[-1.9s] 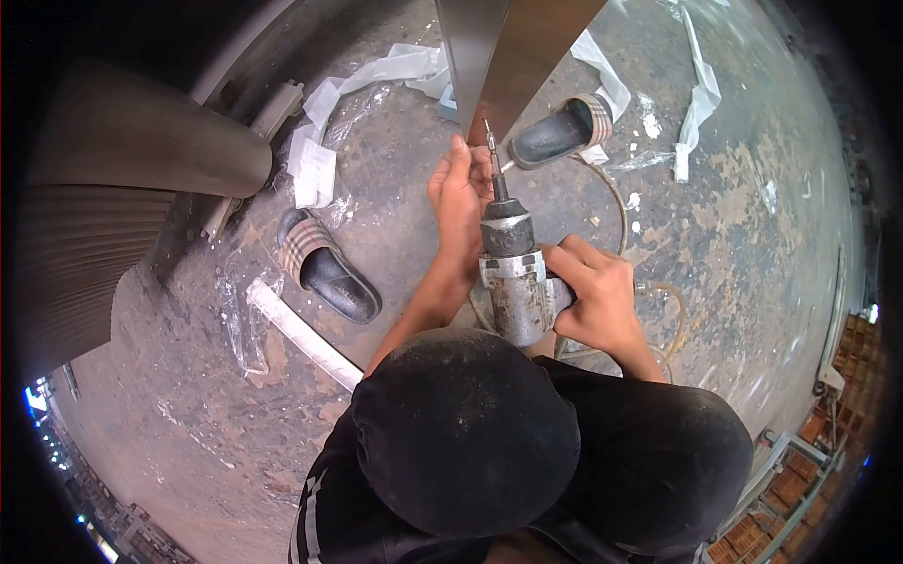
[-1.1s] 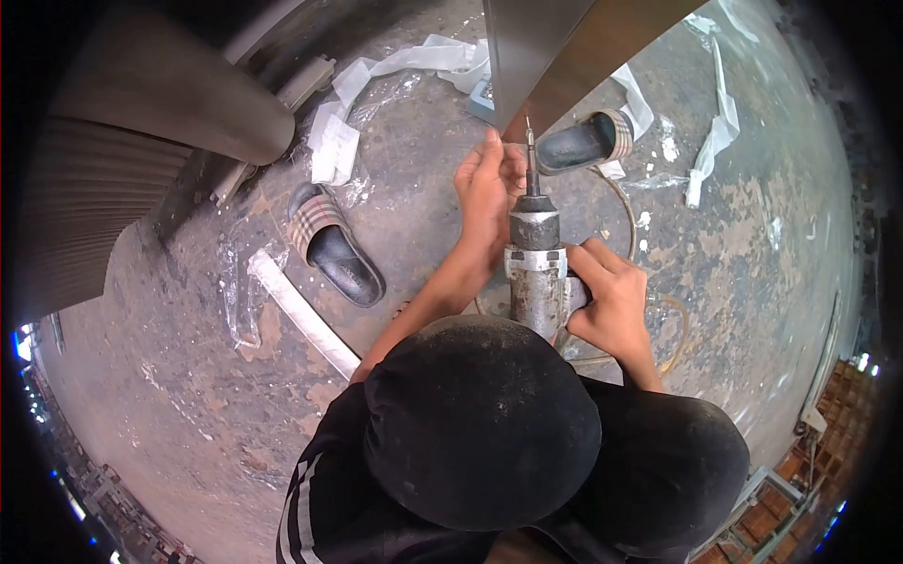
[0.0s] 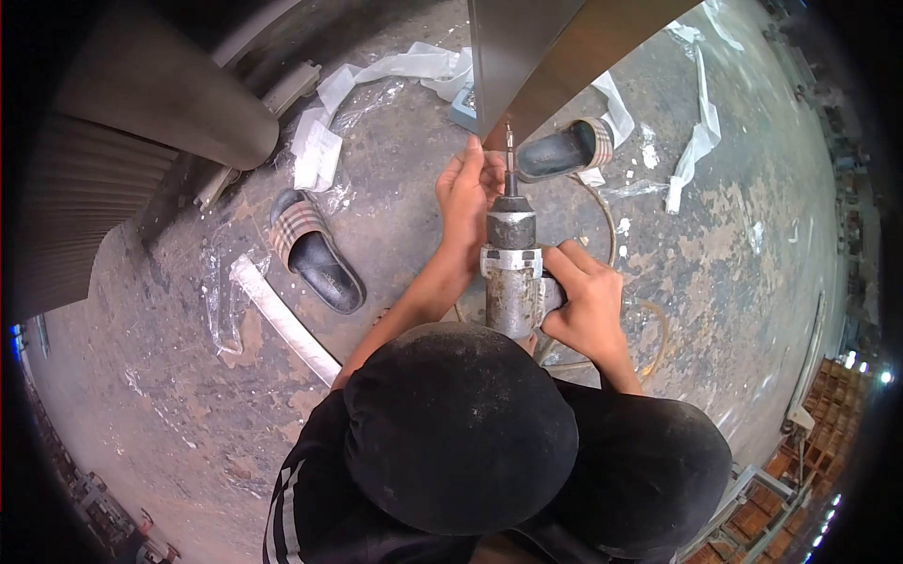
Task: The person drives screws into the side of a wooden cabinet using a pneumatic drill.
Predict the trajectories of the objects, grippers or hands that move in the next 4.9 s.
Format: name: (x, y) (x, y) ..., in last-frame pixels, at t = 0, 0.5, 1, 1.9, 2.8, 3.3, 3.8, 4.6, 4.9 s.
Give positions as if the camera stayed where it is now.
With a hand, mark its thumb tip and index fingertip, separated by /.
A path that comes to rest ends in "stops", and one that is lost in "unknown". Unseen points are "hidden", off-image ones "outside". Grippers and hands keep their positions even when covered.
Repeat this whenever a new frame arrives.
left hand: (472, 138)/(494, 160) (465, 137)/(494, 160) (475, 135)/(501, 155) (476, 140)/(492, 159) (465, 135)/(522, 133) (468, 136)/(515, 133) stops
right hand: (551, 296)/(538, 257) (554, 297)/(538, 257) (549, 292)/(533, 250) (557, 296)/(540, 244) (561, 300)/(547, 232) (561, 296)/(548, 255) (559, 296)/(545, 254) unknown

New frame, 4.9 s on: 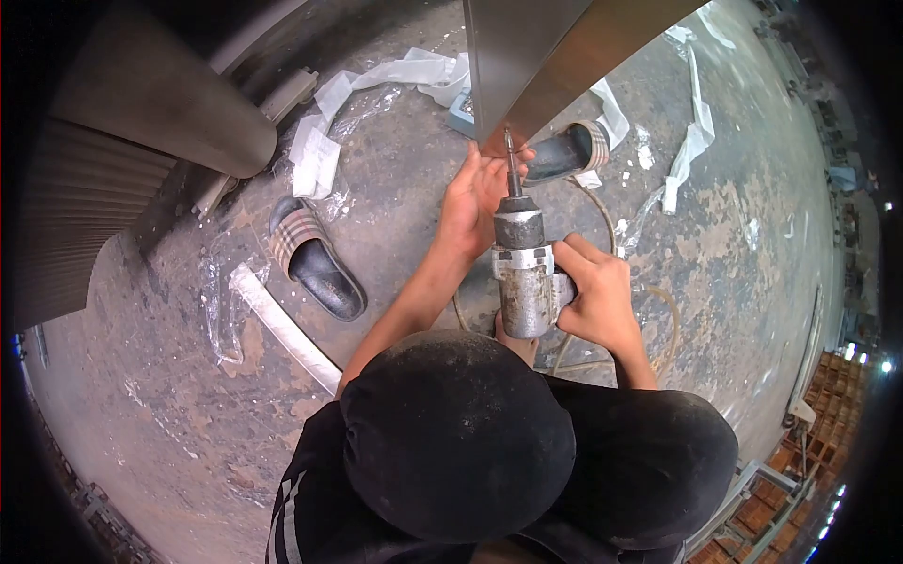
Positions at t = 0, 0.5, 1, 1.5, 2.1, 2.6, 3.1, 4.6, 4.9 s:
silver pneumatic drill: (525, 269) (521, 267) (519, 267) (533, 281) hidden hidden (448, 339) (552, 268) (636, 250)
left hand: (470, 142)/(511, 138) (466, 140)/(514, 140) (468, 142)/(513, 144) (467, 144)/(496, 150) (380, 189)/(375, 183) (436, 219)/(434, 215) (435, 223)/(438, 221) (423, 173)/(418, 167) (341, 175)/(358, 167)
right hand: (565, 293)/(549, 257) (560, 293)/(546, 257) (556, 291)/(543, 256) (537, 305)/(546, 285) (510, 300)/(511, 260) (188, 510)/(152, 361) (388, 289)/(397, 267) (559, 303)/(568, 276) (611, 272)/(635, 258)

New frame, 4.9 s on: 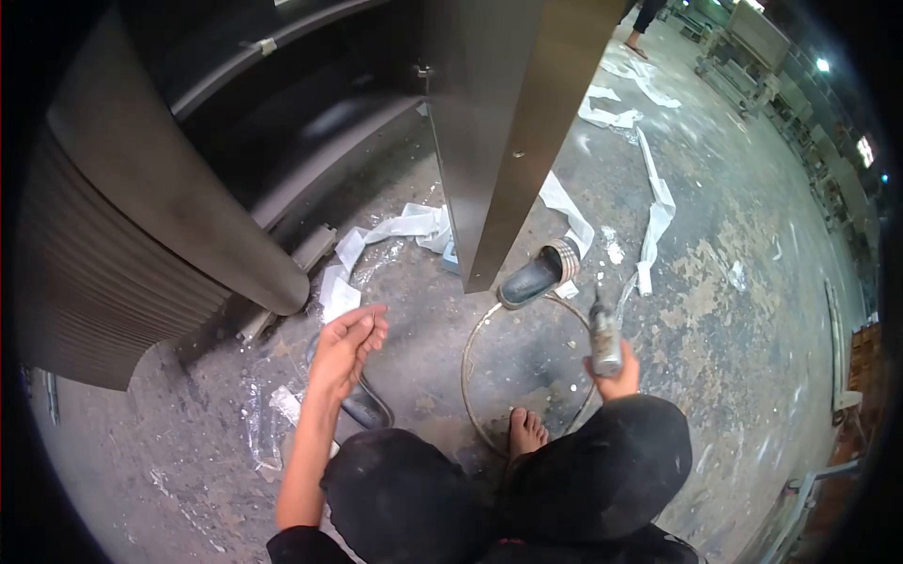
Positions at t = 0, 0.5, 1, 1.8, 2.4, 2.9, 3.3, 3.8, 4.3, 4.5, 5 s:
silver pneumatic drill: (605, 336) (823, 194) (597, 435) (579, 432) (596, 426) (592, 405) (582, 396) (569, 386) (573, 382) (571, 382) (577, 377)
dark brown cabinet door: (515, 120) (515, 120) (515, 120) (515, 120) (524, 94) (534, 87) (528, 91) (517, 96) (523, 86) (508, 75) (522, 66)
small metal screw: hidden (441, 84) (514, 229) (545, 199) (552, 210) (533, 197) (522, 193) (514, 184) (520, 172) stops
left hand: (370, 317)/(381, 311) (376, 57)/(421, 95) (484, 188)/(517, 240) (540, 187)/(587, 218) (466, 178)/(558, 166) (476, 170)/(536, 153) (474, 172)/(529, 156) (473, 172)/(520, 156) (511, 195)/(528, 222) (465, 171)/(453, 207) (489, 191)/(489, 239)
right hand: (587, 359)/(606, 342) (783, 210)/(800, 174) (561, 456)/(588, 426) (567, 418)/(592, 393) (571, 414)/(594, 400) (573, 397)/(599, 375) (566, 390)/(594, 363) (559, 386)/(584, 360) (564, 389)/(592, 355) (558, 396)/(588, 358) (565, 386)/(594, 352)

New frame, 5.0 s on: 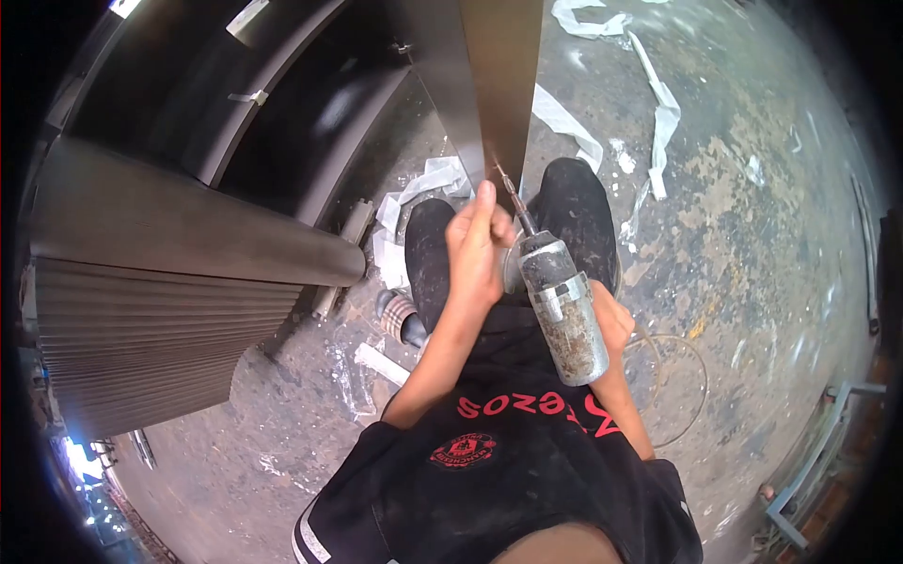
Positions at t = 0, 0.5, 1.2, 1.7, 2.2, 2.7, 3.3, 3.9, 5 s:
silver pneumatic drill: (562, 306) (565, 305) (555, 337) (539, 329) (561, 332) (560, 329) (548, 315) (543, 308) (546, 305)
dark brown cabinet door: (483, 78) (498, 88) (498, 88) (498, 88) (540, 134) (512, 161) (515, 171) stops
small metal screw: (498, 168) (499, 171) (485, 204) (505, 195) (522, 190) (524, 191) (504, 171) stops
left hand: (483, 185)/(492, 216) (476, 187)/(489, 213) (489, 201)/(511, 220) (510, 195)/(529, 213) (565, 127)/(627, 100) (511, 134)/(504, 123) (507, 139)/(501, 128) (506, 137)/(497, 127) (510, 139)/(505, 129)
right hand: (554, 313)/(570, 288) (555, 315)/(572, 289) (554, 346)/(568, 318) (550, 333)/(563, 303) (563, 340)/(579, 310) (559, 341)/(579, 309) (547, 330)/(565, 296) (544, 324)/(563, 290) (548, 323)/(567, 291)

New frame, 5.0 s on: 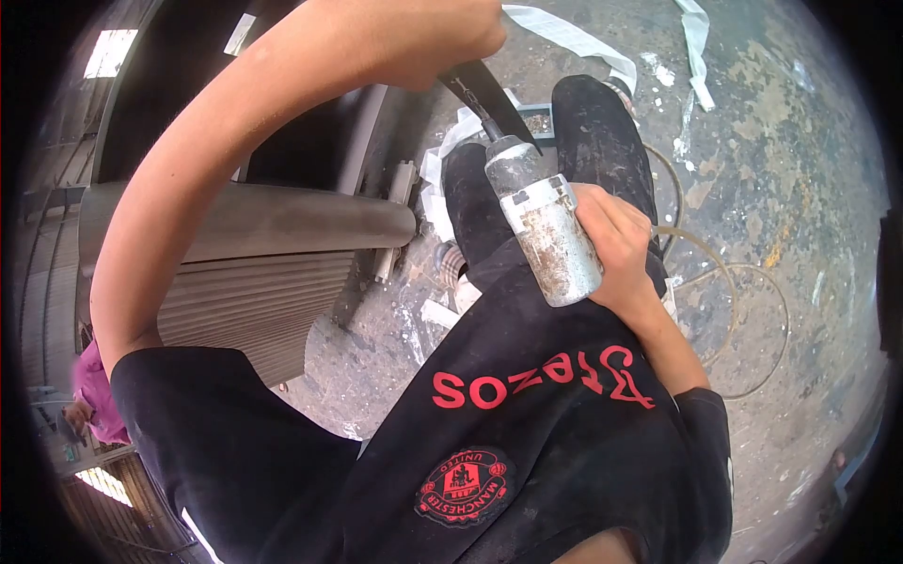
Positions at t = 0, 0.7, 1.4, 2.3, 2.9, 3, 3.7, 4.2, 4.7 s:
silver pneumatic drill: (540, 217) (540, 219) (539, 217) (542, 215) (540, 212) (539, 209) (535, 199) stops
right hand: (549, 238)/(562, 197) (547, 238)/(560, 196) (548, 238)/(562, 197) (537, 241)/(555, 202) (538, 237)/(554, 200) (538, 234)/(554, 196) (542, 222)/(556, 191) (531, 219)/(553, 186) (529, 220)/(550, 184)

